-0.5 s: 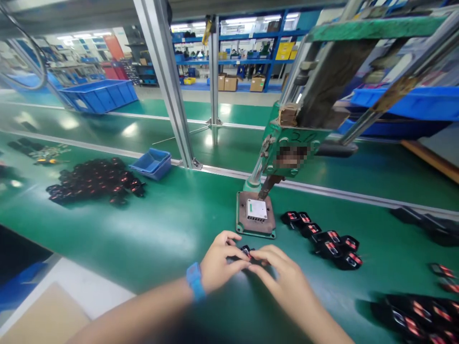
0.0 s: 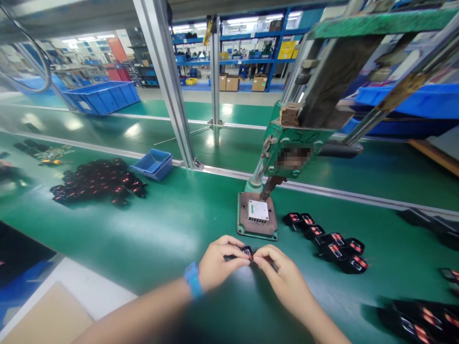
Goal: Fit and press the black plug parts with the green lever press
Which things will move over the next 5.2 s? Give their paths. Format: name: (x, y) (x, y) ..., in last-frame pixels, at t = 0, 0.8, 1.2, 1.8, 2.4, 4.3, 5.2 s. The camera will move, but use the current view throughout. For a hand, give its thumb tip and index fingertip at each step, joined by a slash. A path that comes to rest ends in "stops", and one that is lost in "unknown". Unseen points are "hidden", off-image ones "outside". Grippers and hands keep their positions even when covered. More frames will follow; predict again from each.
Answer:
black plug with red label: (247, 253) (247, 255) (248, 253) (252, 253) (257, 263) hidden hidden
bunch of black plugs: (420, 323) (420, 323) (420, 323) (420, 323) (420, 323) (395, 329) (335, 274)
left hand: (250, 262)/(252, 259) (244, 248)/(246, 253) (237, 250)/(236, 252) (250, 262)/(256, 249) (252, 280)/(256, 252) outside/(329, 313) (254, 283)/(264, 244)
right hand: (257, 255)/(256, 264) (252, 253)/(249, 246) (254, 254)/(252, 258) (261, 277)/(252, 272) (255, 271)/(255, 251) outside/(426, 296) outside

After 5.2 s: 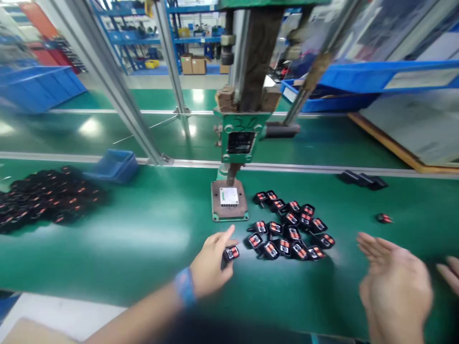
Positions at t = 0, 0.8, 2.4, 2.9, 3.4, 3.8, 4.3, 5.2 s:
metal press lever with red knob: (328, 53) hidden (293, 96) stops
black plug with red label: (231, 253) (227, 202) (219, 233) (213, 257) (215, 259) (218, 257) (222, 260) (223, 252)
left hand: (228, 262)/(233, 227) (233, 212)/(232, 194) (229, 245)/(224, 223) (228, 272)/(221, 263) (224, 275)/(221, 248) (214, 256)/(220, 257) (223, 260)/(226, 257) (222, 262)/(226, 248)

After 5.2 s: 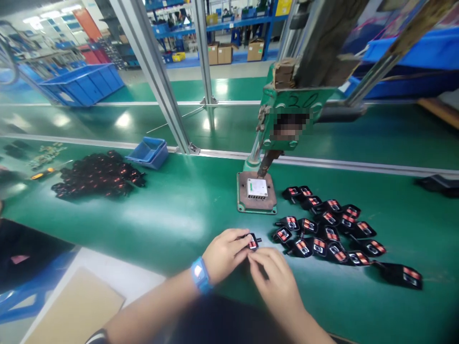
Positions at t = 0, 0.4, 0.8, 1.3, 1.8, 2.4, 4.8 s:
black plug with red label: (252, 242) (252, 244) (251, 248) hidden hidden (191, 221) hidden
black plug with red label: (301, 248) (301, 248) (301, 248) (301, 248) (301, 248) (301, 249) (239, 230)
right hand: (256, 261)/(252, 259) (265, 265)/(261, 259) (255, 259)/(253, 238) (258, 257)/(258, 240) (268, 258)/(263, 242) (307, 262)/(316, 254) (302, 213)/(303, 189)

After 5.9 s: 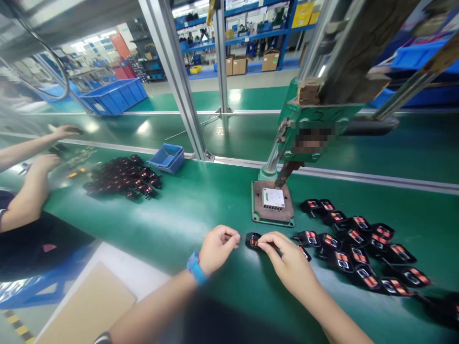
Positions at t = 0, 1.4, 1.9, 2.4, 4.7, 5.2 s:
black plug with red label: (253, 241) hidden hidden (236, 247) hidden hidden
black plug with red label: (303, 253) (303, 253) (303, 253) (303, 253) (273, 195) (274, 192)

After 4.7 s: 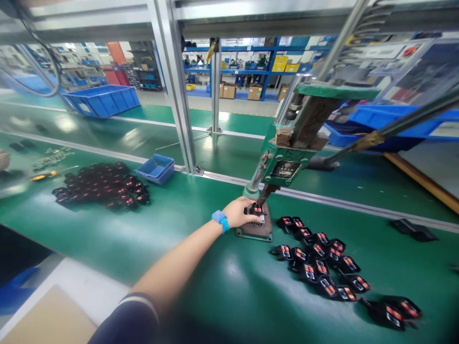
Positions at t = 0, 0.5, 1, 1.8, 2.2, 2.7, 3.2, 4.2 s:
black plug with red label: (255, 210) (255, 208) (244, 257) (247, 261) (246, 261) (249, 261) (250, 268) (254, 270)
left hand: (263, 222)/(262, 207) (263, 220)/(260, 207) (254, 276)/(249, 246) (245, 261)/(244, 264) (243, 270)/(243, 250) (250, 272)/(253, 257) (251, 277)/(254, 260) (235, 257)/(236, 260)

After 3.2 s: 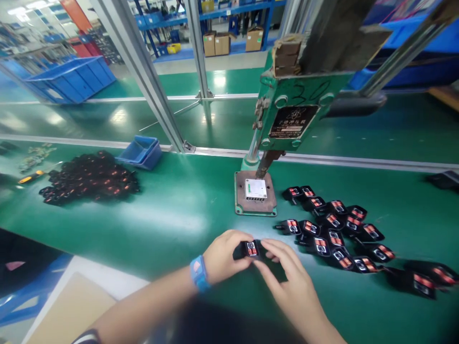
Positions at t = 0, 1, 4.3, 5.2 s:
left hand: (253, 259)/(255, 241) (234, 239)/(235, 241) (254, 260)/(249, 226) (237, 232)/(237, 232)
right hand: (260, 263)/(260, 245) (251, 258)/(253, 239) (311, 202)/(307, 182) (253, 236)/(251, 241)

